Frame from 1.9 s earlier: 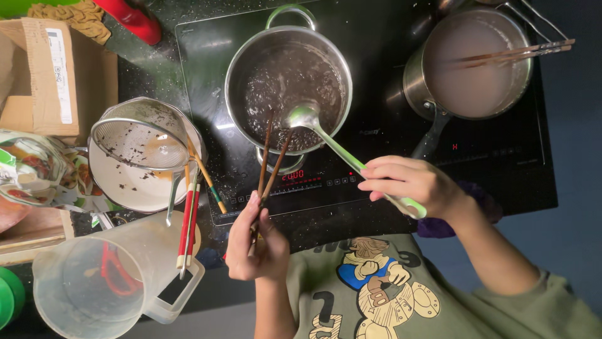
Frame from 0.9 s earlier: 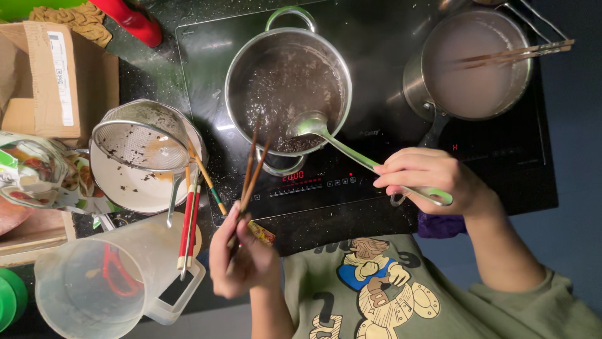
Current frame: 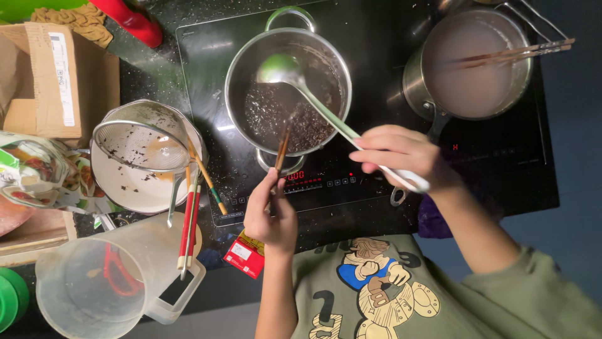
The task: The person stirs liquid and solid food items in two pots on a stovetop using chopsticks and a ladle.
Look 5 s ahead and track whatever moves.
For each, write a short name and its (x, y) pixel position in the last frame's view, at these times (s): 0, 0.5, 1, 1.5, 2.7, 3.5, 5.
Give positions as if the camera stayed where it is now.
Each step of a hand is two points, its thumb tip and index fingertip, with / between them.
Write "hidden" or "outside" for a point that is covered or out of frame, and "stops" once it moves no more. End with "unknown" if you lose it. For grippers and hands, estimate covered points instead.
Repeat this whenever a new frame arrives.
steel ladle: (336, 122) (312, 133) (333, 139) (350, 155) (358, 110) (355, 108) (355, 130)
dark wooden chopsticks with patterned ends: (278, 168) (282, 172) (277, 190) (269, 203) (271, 187) (268, 186) (273, 190)
left hand: (275, 177)/(269, 171) (279, 186)/(274, 180) (270, 217)/(268, 216) (261, 234)/(253, 230) (262, 215)/(254, 212) (260, 212)/(252, 210) (266, 210)/(256, 204)
right hand: (363, 159)/(360, 151) (341, 168)/(329, 157) (361, 158)/(356, 156) (381, 171)/(375, 171) (416, 114)/(406, 103) (412, 110)/(401, 100) (388, 179)/(379, 177)

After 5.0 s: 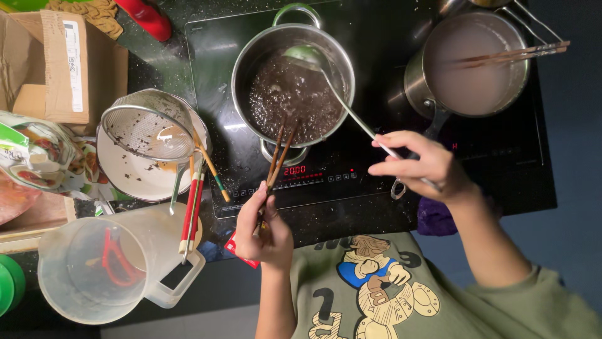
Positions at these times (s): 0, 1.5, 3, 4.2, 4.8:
steel ladle: (356, 117) (182, 204) (184, 199) stops
dark wooden chopsticks with patterned ends: (274, 174) (275, 159) (343, 113) (324, 125) (342, 130)
left hand: (266, 194)/(257, 187) (295, 197)/(279, 177) (319, 204)/(321, 189) (325, 210)/(291, 182) (352, 208)/(335, 151)
right hand: (387, 165)/(378, 163) (236, 230)/(201, 242) (344, 101)/(339, 105) (324, 132)/(319, 123) (335, 134)/(332, 124)

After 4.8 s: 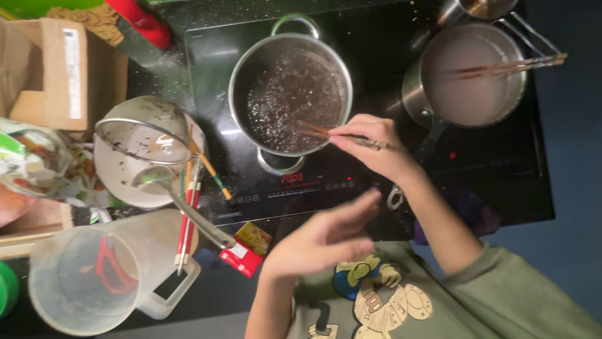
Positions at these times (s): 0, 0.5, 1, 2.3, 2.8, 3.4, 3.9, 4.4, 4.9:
dark wooden chopsticks with patterned ends: (344, 137) (345, 136) (318, 104) (360, 108) (322, 112) (352, 94) (322, 119) (374, 99) (322, 119)
left hand: (353, 215)/(337, 159) (370, 232)/(366, 192) (352, 219)/(351, 196) (347, 218)/(344, 196) (349, 217)/(345, 196) stops
right hand: (337, 140)/(334, 130) (340, 142)/(340, 135) (311, 106)/(309, 97) (342, 107)/(337, 113) (327, 112)/(322, 110) (334, 98)/(330, 100) (323, 119)/(319, 117) (347, 97)/(346, 107) (327, 117)/(325, 118)

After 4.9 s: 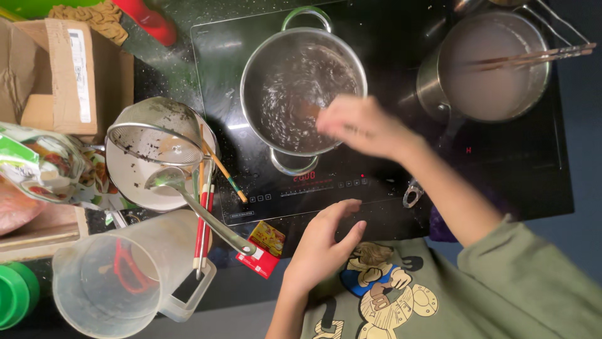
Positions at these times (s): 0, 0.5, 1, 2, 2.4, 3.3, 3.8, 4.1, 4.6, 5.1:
dark wooden chopsticks with patterned ends: (331, 121) (371, 129) (332, 120) (334, 149) (336, 148) (333, 134) stops
light wooden chopsticks with patterned ends: (532, 58) (532, 58) (532, 58) (532, 58) (532, 58) (532, 58) (532, 58) (532, 58) (532, 58) (546, 48)
left hand: (363, 227)/(357, 204) (358, 227)/(351, 203) (360, 229)/(354, 206) (367, 249)/(361, 226) (366, 258)/(359, 237) (366, 284)/(356, 261) (371, 283)/(372, 267) (424, 261)/(426, 248) (429, 184)/(411, 169) (427, 187)/(412, 170)
right hand: (338, 121)/(335, 121) (348, 131)/(345, 134) (336, 123)/(332, 122) (337, 180)/(339, 162) (357, 202)/(362, 173) (380, 250)/(377, 236) (413, 252)/(412, 240) (512, 229)/(512, 216) (571, 97)/(583, 79) (568, 47)/(569, 35)

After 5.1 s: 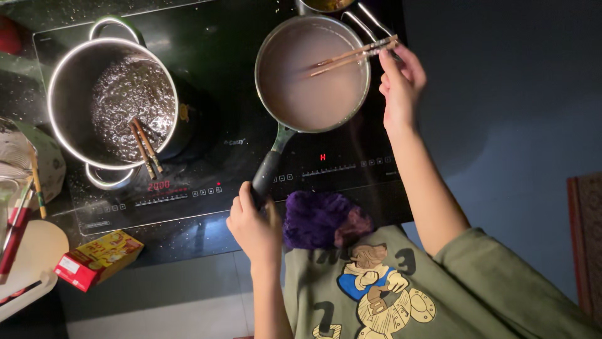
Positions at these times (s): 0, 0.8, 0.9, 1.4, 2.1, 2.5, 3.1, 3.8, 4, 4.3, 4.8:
light wooden chopsticks with patterned ends: (354, 57) (329, 105) (319, 121) (355, 124) (354, 127) (367, 125) (339, 117) (337, 133) (371, 104) (385, 106) (336, 115)
left hand: (266, 198)/(246, 181) (273, 189)/(254, 176) (275, 186)/(255, 174) (275, 190)/(258, 177) (276, 199)/(258, 185) stops
right hand: (383, 54)/(389, 42) (336, 100)/(337, 101) (322, 121)/(322, 121) (360, 112)/(356, 116) (372, 108)/(364, 121) (379, 105)/(369, 117) (357, 113)/(353, 119) (352, 121)/(351, 130) (368, 100)/(363, 113) (374, 96)/(369, 111) (353, 109)/(350, 119)

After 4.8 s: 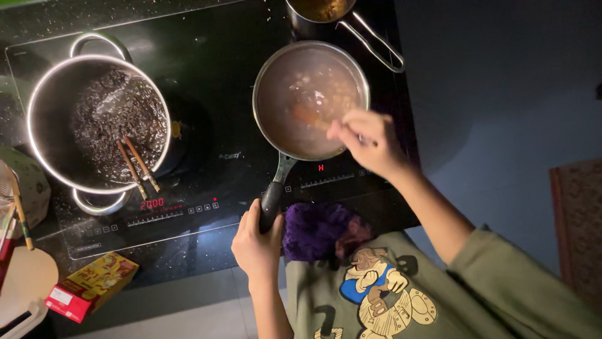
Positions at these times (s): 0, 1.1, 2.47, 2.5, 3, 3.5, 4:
light wooden chopsticks with patterned ends: (337, 129) (344, 140) (347, 111) (337, 121) (364, 135) (377, 108) (334, 127)
right hand: (353, 122)/(350, 133) (358, 126)/(353, 135) (354, 111)/(349, 121) (349, 119)/(346, 128) (368, 120)/(363, 132) (371, 104)/(364, 117) (344, 125)/(342, 132)

